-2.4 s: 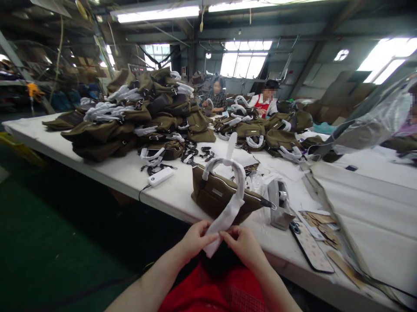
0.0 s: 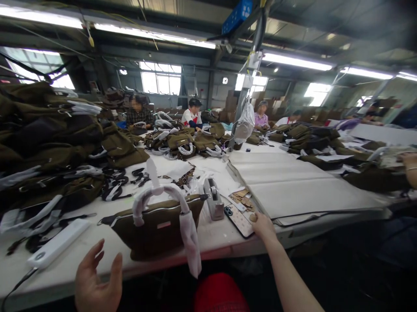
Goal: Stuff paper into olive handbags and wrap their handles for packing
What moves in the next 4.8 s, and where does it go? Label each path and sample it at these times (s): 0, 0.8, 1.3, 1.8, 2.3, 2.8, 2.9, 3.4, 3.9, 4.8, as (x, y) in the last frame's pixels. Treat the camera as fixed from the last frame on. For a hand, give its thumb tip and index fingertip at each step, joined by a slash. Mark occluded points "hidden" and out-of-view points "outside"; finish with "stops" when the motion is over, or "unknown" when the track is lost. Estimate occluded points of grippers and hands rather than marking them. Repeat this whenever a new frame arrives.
olive handbag with white-wrapped handles: (158, 229) (158, 229) (158, 229) (158, 229) (158, 229) (160, 229) (161, 231) (167, 227) (168, 226) (165, 224)
brown cardboard hang tag: (253, 218) (226, 244) (167, 289) (155, 288) (119, 277) (134, 242) (138, 243) (140, 244) (141, 243) (141, 249)
left hand: (123, 253)/(103, 241) (171, 264)/(174, 254) (148, 261)/(155, 264) (100, 256)/(113, 254) (111, 243)/(117, 238) (134, 214)/(139, 215) (143, 213)/(150, 212) (150, 219)/(153, 220) (152, 217)/(155, 217) (149, 217)/(154, 213)
right hand: (255, 220)/(253, 214) (224, 232)/(220, 230) (165, 277)/(164, 279) (157, 278)/(162, 283) (143, 247)/(144, 250) (148, 211)/(146, 209) (149, 214)/(149, 211) (153, 218)/(153, 212) (152, 216)/(155, 218) (149, 219)/(153, 222)

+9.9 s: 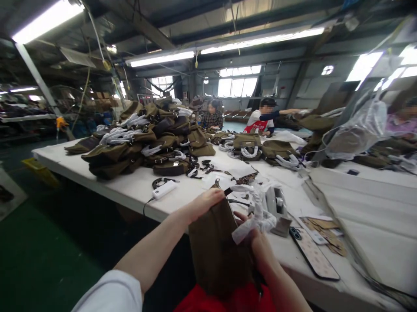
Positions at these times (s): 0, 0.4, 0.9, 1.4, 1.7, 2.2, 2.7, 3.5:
olive handbag with white-wrapped handles: (218, 247) (202, 241) (210, 211) (228, 222) (216, 222) (219, 228) (231, 227) (224, 209)
left hand: (227, 197)/(226, 195) (208, 233)/(212, 212) (189, 189)/(190, 194) (215, 191)/(218, 192) (207, 191)/(195, 192) (246, 224)/(252, 215) (221, 186)/(222, 188) (198, 177)/(196, 178)
right hand: (249, 217)/(235, 212) (237, 213)/(219, 215) (235, 246)/(226, 224) (272, 246)/(266, 219) (242, 225)/(243, 225) (243, 225)/(240, 223) (263, 213)/(258, 212) (243, 211)/(241, 211)

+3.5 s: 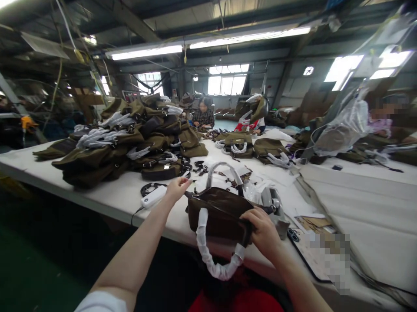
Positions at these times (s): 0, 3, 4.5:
olive handbag with white-wrapped handles: (220, 215) (206, 201) (206, 201)
large sheet of packing paper: (368, 217) outside (402, 244)
left hand: (191, 183)/(189, 183) (260, 245)/(256, 232) (258, 246)/(256, 234)
right hand: (243, 222)/(241, 222) (376, 250)/(384, 252) (382, 223)/(387, 223)

